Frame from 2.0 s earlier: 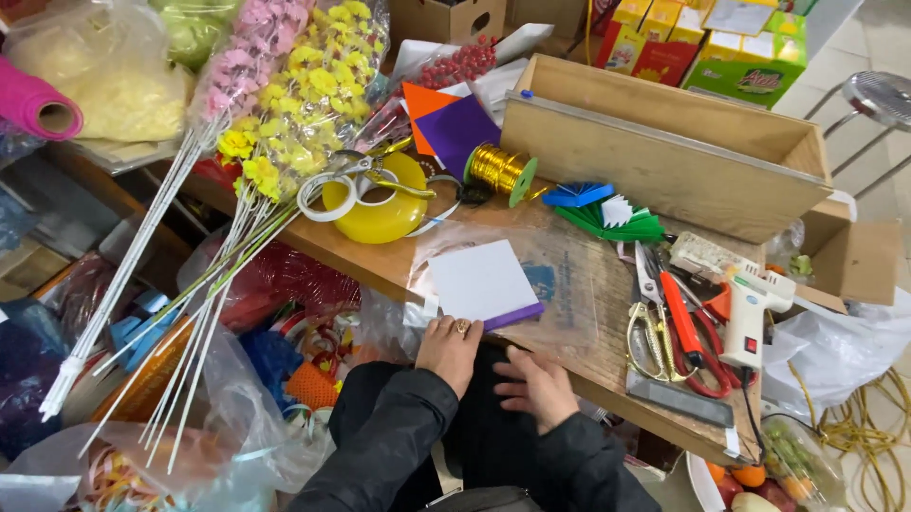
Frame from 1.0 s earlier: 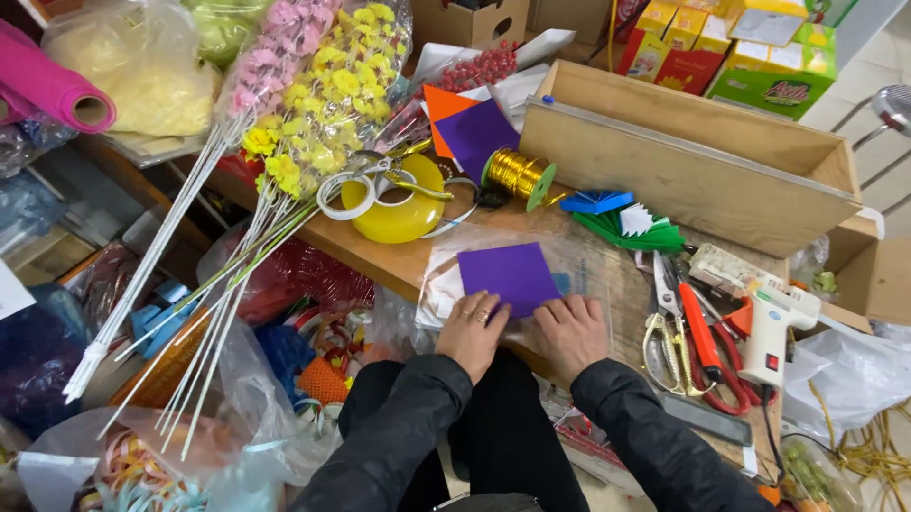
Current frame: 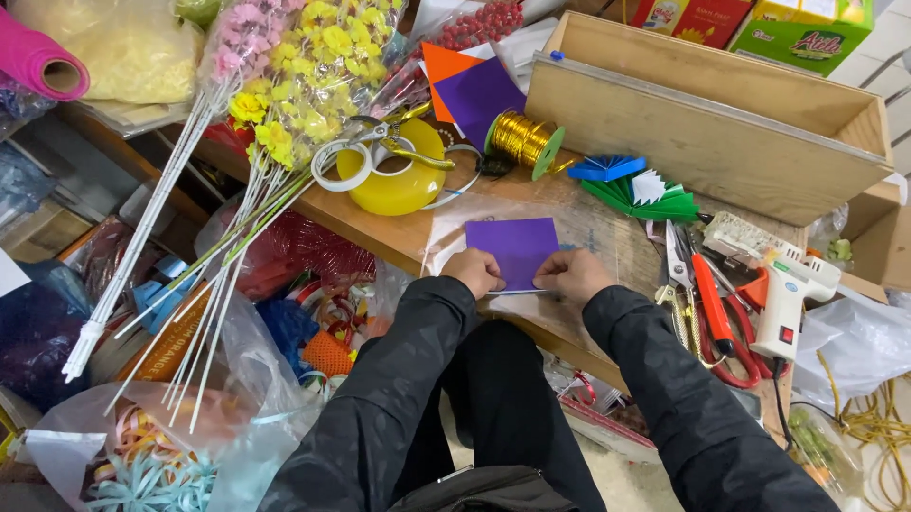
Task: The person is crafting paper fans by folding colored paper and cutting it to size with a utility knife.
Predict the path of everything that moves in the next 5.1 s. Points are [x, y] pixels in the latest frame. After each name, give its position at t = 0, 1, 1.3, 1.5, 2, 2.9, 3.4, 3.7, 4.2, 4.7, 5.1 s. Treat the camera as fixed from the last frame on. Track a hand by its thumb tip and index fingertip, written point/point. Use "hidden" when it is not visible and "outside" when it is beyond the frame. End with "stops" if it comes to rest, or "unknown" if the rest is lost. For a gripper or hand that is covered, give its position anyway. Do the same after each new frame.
purple paper square with white back: [512, 253] [514, 255] [523, 252] stops
left hand: [504, 285]/[499, 279] [493, 282]/[497, 280] [502, 275]/[501, 272] [505, 274]/[503, 271] [507, 274]/[504, 273] [497, 275]/[493, 272] [496, 275]/[488, 272] [508, 275]/[484, 272] [508, 276]/[484, 271] [532, 272]/[488, 238] [488, 271]/[436, 235]
right hand: [535, 278]/[537, 278] [538, 280]/[539, 279] [541, 282]/[543, 279] [544, 283]/[547, 282] [548, 281]/[550, 280] [538, 299]/[519, 286] [539, 301]/[516, 288] [548, 304]/[520, 286] [590, 327]/[563, 292] [588, 329]/[572, 290] [586, 329]/[571, 291]

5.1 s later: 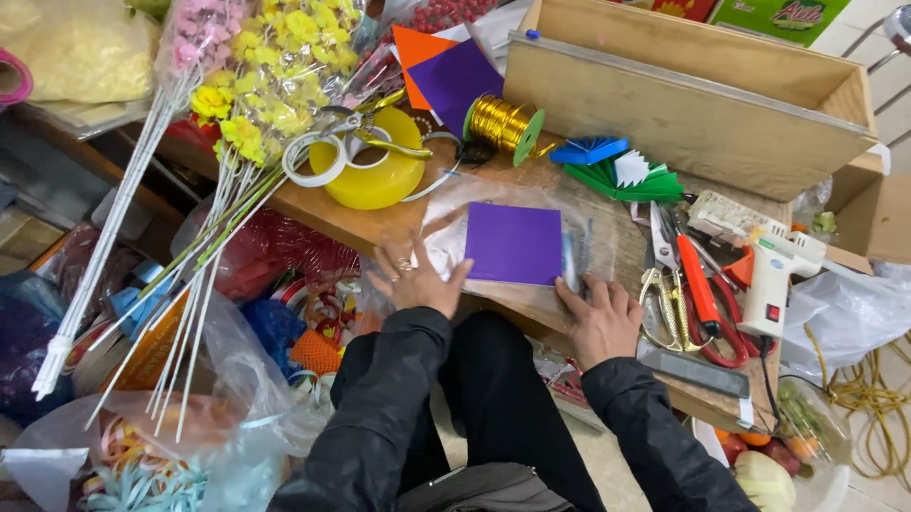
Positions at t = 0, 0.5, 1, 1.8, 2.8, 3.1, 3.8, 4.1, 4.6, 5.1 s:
purple paper square with white back: [512, 243] [506, 247] [504, 267] [505, 244] [508, 256] stops
left hand: [471, 267]/[415, 232] [513, 293]/[493, 239] [505, 307]/[510, 277] [491, 290]/[497, 267] [493, 275]/[495, 272] [495, 273]/[495, 275] [496, 278]/[496, 280] stops
right hand: [574, 321]/[557, 283] [581, 315]/[560, 275] [532, 307]/[528, 314] [514, 280]/[501, 265] [531, 276]/[527, 270] [532, 279]/[530, 272] [535, 284]/[532, 280] [533, 285]/[532, 280] [531, 284]/[534, 282] [526, 287]/[552, 282]

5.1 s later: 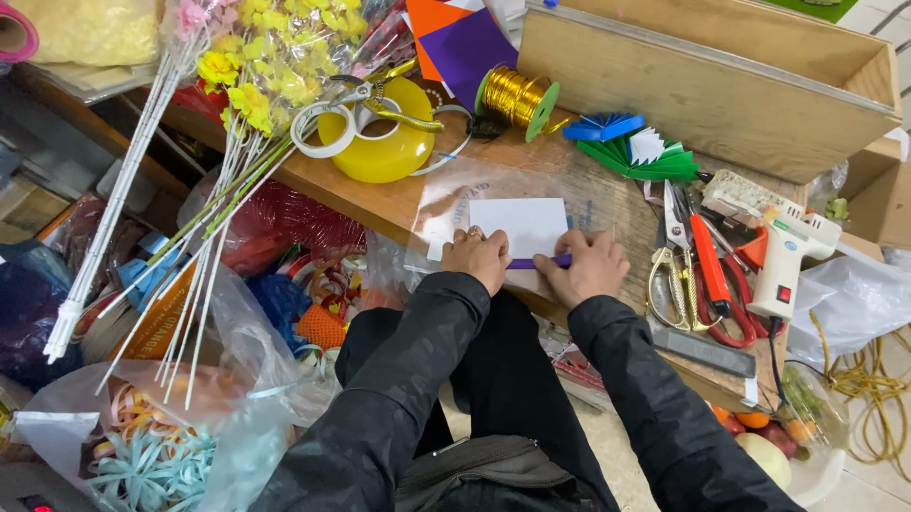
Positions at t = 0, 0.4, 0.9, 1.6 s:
purple paper square with white back: [518, 232] [519, 233] [536, 233] [546, 225]
left hand: [506, 257]/[499, 258] [505, 258]/[498, 258] [468, 262]/[455, 257] [539, 246]/[486, 206]
right hand: [535, 260]/[561, 256] [565, 260]/[584, 262] [579, 262]/[586, 263] [592, 261]/[581, 257]

